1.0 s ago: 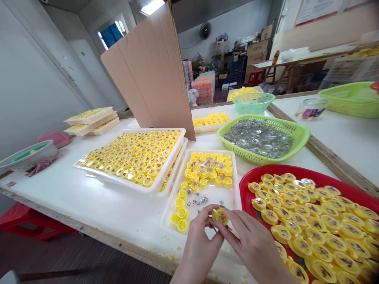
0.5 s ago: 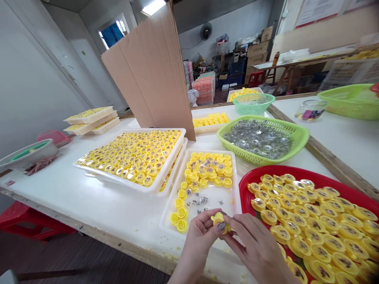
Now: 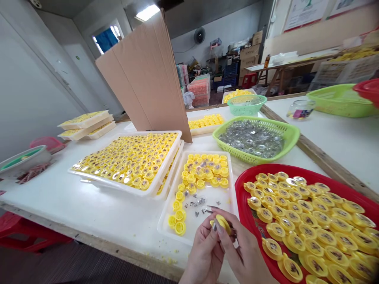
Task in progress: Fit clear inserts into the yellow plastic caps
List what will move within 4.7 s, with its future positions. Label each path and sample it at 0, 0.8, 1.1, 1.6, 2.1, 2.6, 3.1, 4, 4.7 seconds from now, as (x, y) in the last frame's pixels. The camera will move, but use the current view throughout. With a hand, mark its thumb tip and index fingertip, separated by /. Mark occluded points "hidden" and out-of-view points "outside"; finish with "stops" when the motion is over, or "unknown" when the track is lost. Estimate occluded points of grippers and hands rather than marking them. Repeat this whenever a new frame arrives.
yellow plastic cap: (222, 225) (243, 227) (257, 221) hidden hidden hidden hidden (257, 226) (257, 226)
yellow plastic cap: (180, 215) (180, 215) (180, 215) (180, 215) (180, 212) (188, 215) (195, 218) (222, 222) (226, 233)
left hand: (221, 226)/(223, 214) (239, 231)/(224, 208) (194, 209)/(196, 204) (182, 217)/(179, 210) (180, 214)/(181, 206) (193, 207)/(191, 210) (194, 222)/(195, 213) (226, 239)/(224, 208) (222, 242)/(225, 225)
right hand: (218, 230)/(215, 211) (251, 235)/(242, 217) (259, 224)/(254, 215) (221, 206)/(216, 198) (217, 202)/(214, 204) (221, 208)/(220, 214) (235, 206)/(226, 197) (231, 222)/(228, 206) (230, 243)/(231, 239)

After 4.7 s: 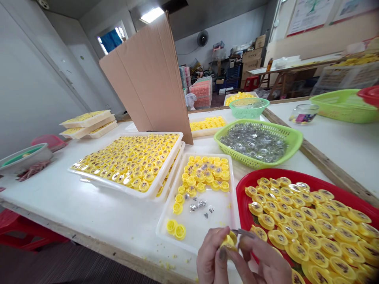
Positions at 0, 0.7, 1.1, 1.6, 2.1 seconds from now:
yellow plastic cap: (229, 242) (231, 251) (234, 245) (230, 242) (237, 238)
left hand: (223, 249)/(227, 232) (235, 269)/(225, 237) (230, 253)/(223, 235) (228, 251)/(224, 237) (227, 242)/(227, 231)
right hand: (232, 250)/(232, 246) (245, 254)/(239, 237) (238, 248)/(234, 235) (236, 245)/(240, 223) (244, 241)/(237, 225)

